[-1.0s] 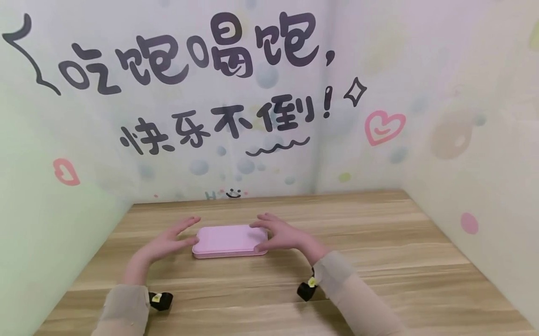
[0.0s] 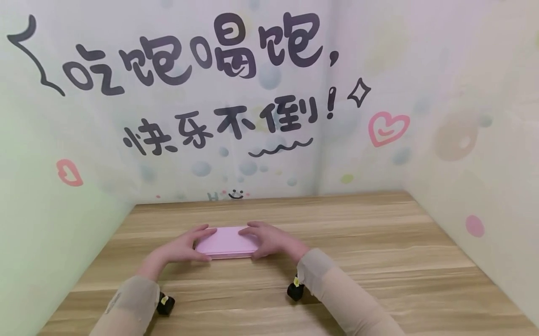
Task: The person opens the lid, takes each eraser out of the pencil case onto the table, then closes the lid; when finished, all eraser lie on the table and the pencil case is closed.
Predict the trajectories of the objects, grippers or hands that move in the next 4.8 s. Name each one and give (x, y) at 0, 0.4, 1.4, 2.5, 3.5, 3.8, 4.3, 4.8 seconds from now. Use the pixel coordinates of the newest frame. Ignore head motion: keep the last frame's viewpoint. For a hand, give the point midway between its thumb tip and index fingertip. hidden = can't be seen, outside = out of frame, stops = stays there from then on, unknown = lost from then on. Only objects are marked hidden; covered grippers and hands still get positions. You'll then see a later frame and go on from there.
pink pencil case: (230, 243) (231, 242) (230, 242) (233, 242) (235, 236) (235, 233) stops
left hand: (213, 243) (214, 243) (216, 244) (209, 237) (200, 219) (202, 223) (205, 230) (208, 234)
right hand: (245, 245) (246, 245) (244, 245) (253, 238) (266, 212) (267, 211) (268, 215) (267, 215)

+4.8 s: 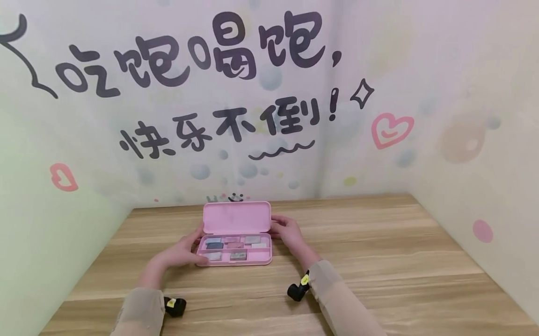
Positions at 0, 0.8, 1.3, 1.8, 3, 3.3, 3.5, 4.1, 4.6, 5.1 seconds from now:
gray eraser: (253, 239) (253, 239) (253, 239) (253, 239) (252, 240) (253, 239) (254, 237) (260, 226) (272, 219) (283, 214)
right hand: (268, 219) (269, 215) (262, 229) (254, 235) (253, 238) (254, 237) (253, 236) (259, 226) (270, 220) (281, 215)

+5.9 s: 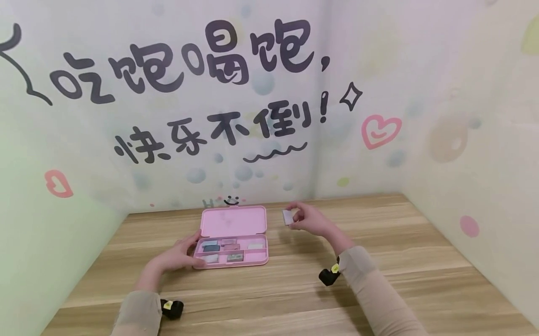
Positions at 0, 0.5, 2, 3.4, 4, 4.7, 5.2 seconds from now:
gray eraser: (288, 217) (289, 223) (288, 233) stops
right hand: (286, 218) (288, 225) (285, 234) (272, 227) (257, 236) (255, 243) (254, 245)

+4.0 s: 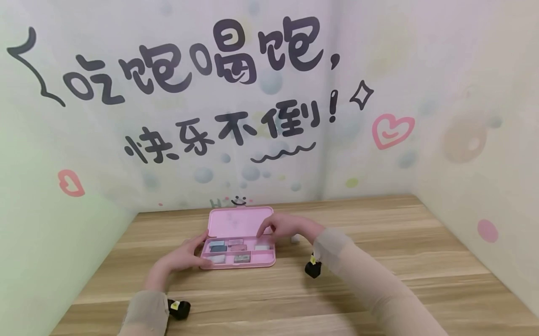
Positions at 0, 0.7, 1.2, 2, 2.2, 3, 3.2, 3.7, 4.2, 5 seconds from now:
white eraser: (262, 247) (262, 247) (262, 247) (262, 247) (261, 246) (260, 239) (262, 236) (269, 231) (283, 224) (300, 226)
right hand: (264, 237) (262, 244) (261, 246) (260, 247) (260, 248) (259, 238) (261, 234) (269, 231) (282, 226) (299, 228)

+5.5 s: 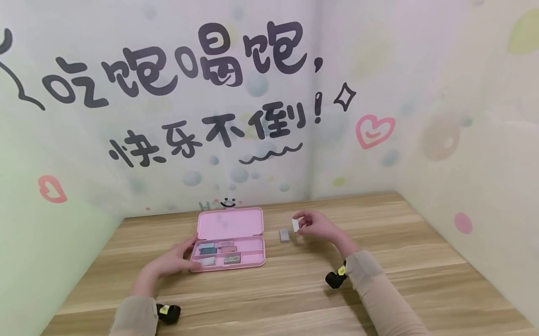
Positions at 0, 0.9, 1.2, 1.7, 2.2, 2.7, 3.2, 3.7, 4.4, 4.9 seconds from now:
right hand: (295, 226) (296, 232) (295, 232) (296, 233) (296, 233) (291, 228) (266, 233) (241, 236) (228, 244) (227, 246)

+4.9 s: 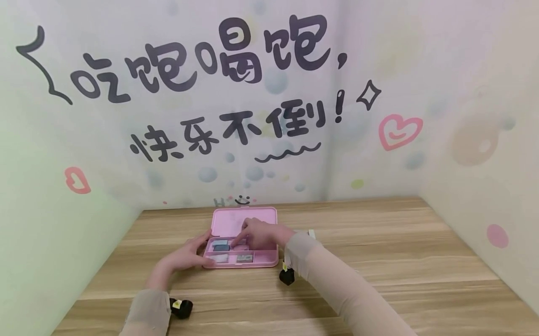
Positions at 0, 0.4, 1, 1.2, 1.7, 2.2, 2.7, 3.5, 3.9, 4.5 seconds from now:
pink eraser: (241, 247) (242, 247) (246, 239) (251, 237) (264, 236) (276, 234) (293, 233) (321, 232) (329, 234) (328, 235)
right hand: (240, 244) (241, 245) (246, 237) (251, 235) (264, 235) (275, 233) (292, 233) (320, 234) (327, 235) (327, 234)

